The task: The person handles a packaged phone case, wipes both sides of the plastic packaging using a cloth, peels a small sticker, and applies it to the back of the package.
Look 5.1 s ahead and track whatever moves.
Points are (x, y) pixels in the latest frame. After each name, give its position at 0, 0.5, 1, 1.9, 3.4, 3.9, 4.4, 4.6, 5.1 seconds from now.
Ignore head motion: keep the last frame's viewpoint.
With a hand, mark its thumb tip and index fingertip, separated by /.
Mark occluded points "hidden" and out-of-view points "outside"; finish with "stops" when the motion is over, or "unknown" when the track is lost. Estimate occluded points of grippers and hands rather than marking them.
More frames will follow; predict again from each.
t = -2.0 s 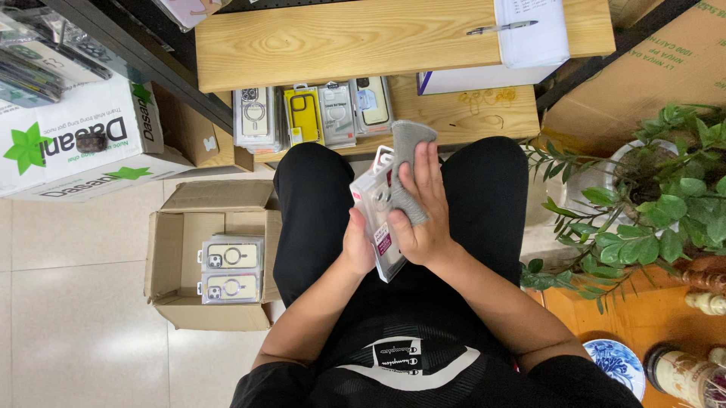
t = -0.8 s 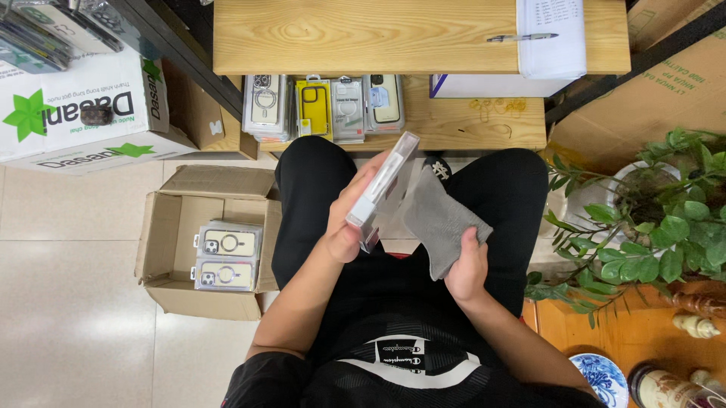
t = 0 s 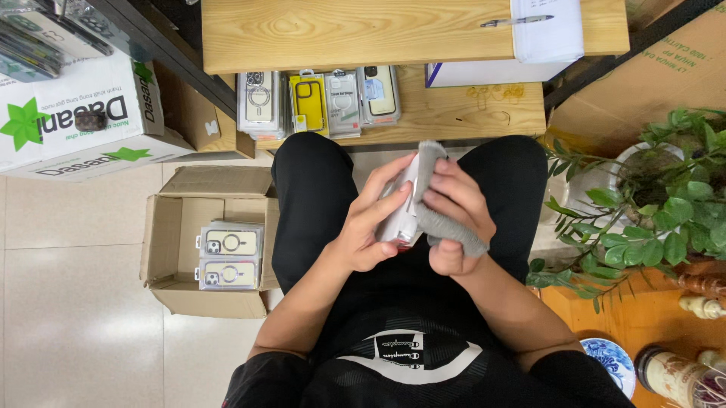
packaged clear phone case with red label: (403, 204) (415, 207) (428, 228) (425, 227) (378, 184) (374, 189) (385, 195) (407, 227) (398, 225)
grey cleaning cloth: (440, 215) (426, 237) (479, 187) (481, 187) (447, 237) (438, 237) (485, 206) (451, 200) (437, 194)
left hand: (391, 256)/(410, 186) (397, 269)/(422, 202) (402, 293)/(432, 220) (410, 286)/(436, 215) (414, 214)/(390, 174) (421, 224)/(396, 180) (410, 247)/(394, 179) (410, 281)/(417, 210) (398, 277)/(408, 201)
right hand: (449, 248)/(426, 193) (464, 298)/(421, 241) (501, 194)/(463, 158) (500, 186)/(463, 159) (454, 263)/(429, 208) (442, 263)/(420, 215) (542, 197)/(487, 159) (467, 228)/(422, 181) (432, 211)/(413, 178)

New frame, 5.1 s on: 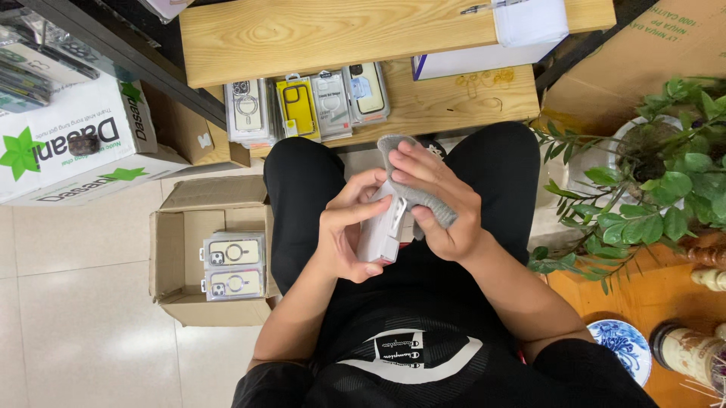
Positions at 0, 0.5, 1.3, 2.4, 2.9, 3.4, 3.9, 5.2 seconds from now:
packaged clear phone case with red label: (383, 224) (381, 223) (393, 184) (365, 188) (377, 202) (366, 188) (399, 214) (388, 215)
grey cleaning cloth: (417, 190) (440, 172) (451, 165) (421, 231) (409, 200) (434, 224) (431, 201) (425, 210)
left hand: (387, 277)/(391, 200) (352, 259)/(393, 189) (399, 203)/(356, 144) (399, 226)/(327, 140) (409, 232)/(349, 153) (397, 218)/(331, 143) (418, 248)/(380, 169) (413, 245)/(365, 164)
right hand: (413, 208)/(393, 176) (448, 179)/(413, 152) (435, 154)/(440, 135) (420, 232)/(397, 192) (415, 218)/(388, 175) (439, 220)/(408, 191) (428, 210)/(400, 165) (449, 226)/(411, 160)

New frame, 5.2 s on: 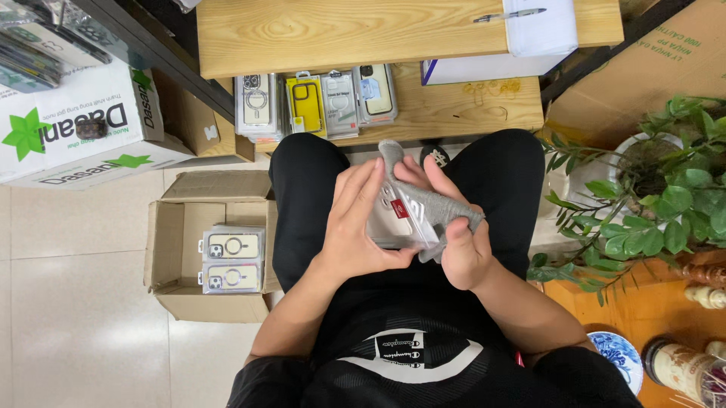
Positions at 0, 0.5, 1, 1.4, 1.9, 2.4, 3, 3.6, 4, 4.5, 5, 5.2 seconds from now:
packaged clear phone case with red label: (399, 213) (373, 186) (375, 200) (387, 220) (389, 212) (375, 201) (344, 178) (368, 205) (339, 184) (342, 177) (364, 182) (390, 211)
grey cleaning cloth: (438, 209) (438, 235) (450, 216) (418, 203) (463, 174) (408, 213) (435, 241) (413, 215) (409, 263) (428, 269) (457, 203) (416, 171)
left hand: (421, 244)/(381, 160) (407, 216)/(343, 143) (399, 207)/(338, 142) (364, 181)/(354, 148) (348, 166)/(347, 143) (332, 162)/(334, 141) (309, 153)/(308, 134) (323, 167)/(320, 144) (293, 160)/(290, 142) (290, 173)/(363, 140) (326, 184)/(381, 163) (369, 198)/(420, 195)
right hand: (462, 224)/(425, 160) (452, 258)/(415, 202) (501, 222)/(452, 173) (410, 214)/(403, 175) (507, 164)/(471, 138) (426, 261)/(392, 202) (488, 252)/(486, 243) (424, 237)/(393, 190) (427, 288)/(389, 243) (454, 287)/(412, 247) (502, 181)/(463, 175) (397, 244)/(398, 171)

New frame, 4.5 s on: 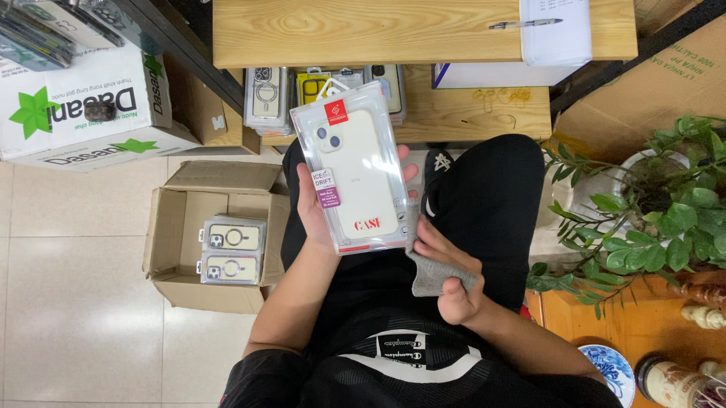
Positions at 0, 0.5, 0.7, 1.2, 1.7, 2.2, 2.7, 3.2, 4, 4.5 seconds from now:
packaged clear phone case with red label: (352, 170) (372, 176) (397, 207) (404, 210) (396, 170) (360, 159) (403, 201) (392, 178) (348, 171) (396, 214)
grey cleaning cloth: (432, 266) (464, 203) (428, 167) (412, 182) (399, 216) (429, 231) (409, 166) (396, 195) (425, 267) (396, 178)
left hand: (300, 162)/(375, 134) (334, 175)/(391, 158) (376, 193)/(427, 193) (366, 174)/(418, 194) (355, 155)/(416, 150) (332, 151)/(368, 122) (412, 194)/(392, 145) (375, 162)/(378, 133) (317, 132)/(326, 128) (396, 169)/(383, 133)
right hand: (457, 286)/(417, 244) (511, 184)/(472, 175) (404, 239)/(410, 166) (379, 240)/(369, 184) (372, 266)/(358, 228) (446, 225)/(416, 199) (399, 213)/(390, 158) (392, 236)/(382, 192) (442, 259)/(400, 238) (398, 213)/(386, 156)

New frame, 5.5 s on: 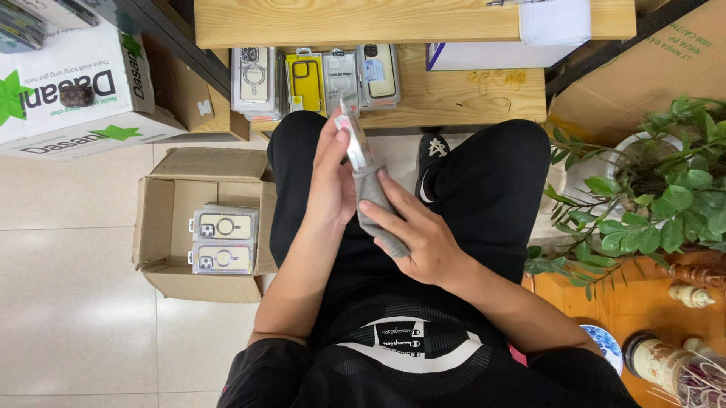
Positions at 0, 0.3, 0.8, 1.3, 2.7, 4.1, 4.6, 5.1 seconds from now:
packaged clear phone case with red label: (360, 159) (337, 158) (382, 191) (372, 169) (333, 170) (292, 169) (321, 190) (329, 201)
grey cleaning cloth: (378, 210) (379, 231) (418, 159) (373, 214) (387, 188) (385, 236) (417, 186) (415, 188)
left hand: (344, 130)/(341, 109) (298, 116)/(323, 110) (345, 139)/(381, 129) (319, 131)/(388, 127) (281, 154)/(337, 136) (250, 194)/(258, 137) (288, 230)/(276, 155) (328, 262)/(289, 156)
right hand: (374, 237)/(359, 206) (378, 266)/(360, 244) (422, 227)/(402, 158) (352, 264)/(339, 215) (382, 228)/(379, 189) (405, 254)/(382, 263) (431, 192)/(404, 179) (429, 194)/(406, 173)

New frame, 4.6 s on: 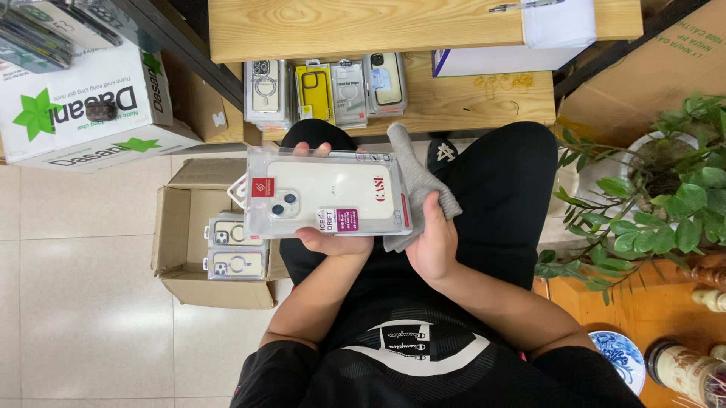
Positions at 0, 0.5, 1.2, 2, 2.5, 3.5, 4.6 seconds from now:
packaged clear phone case with red label: (327, 193) (334, 203) (341, 193) (356, 164) (397, 202) (347, 160) (399, 193)
grey cleaning cloth: (421, 187) (420, 190) (432, 179) (445, 188) (405, 149) (377, 240) (430, 170)
left hand: (296, 231)/(284, 160) (333, 261)/(296, 160) (328, 251)/(309, 147) (325, 149)/(360, 109) (368, 170)/(412, 182) (299, 136)/(335, 97) (376, 214)/(391, 151)
right hand: (434, 193)/(408, 180) (434, 195)/(411, 176) (441, 178)/(420, 162) (462, 174)/(434, 153) (377, 210)/(383, 138) (377, 283)/(353, 255) (422, 169)/(434, 121)

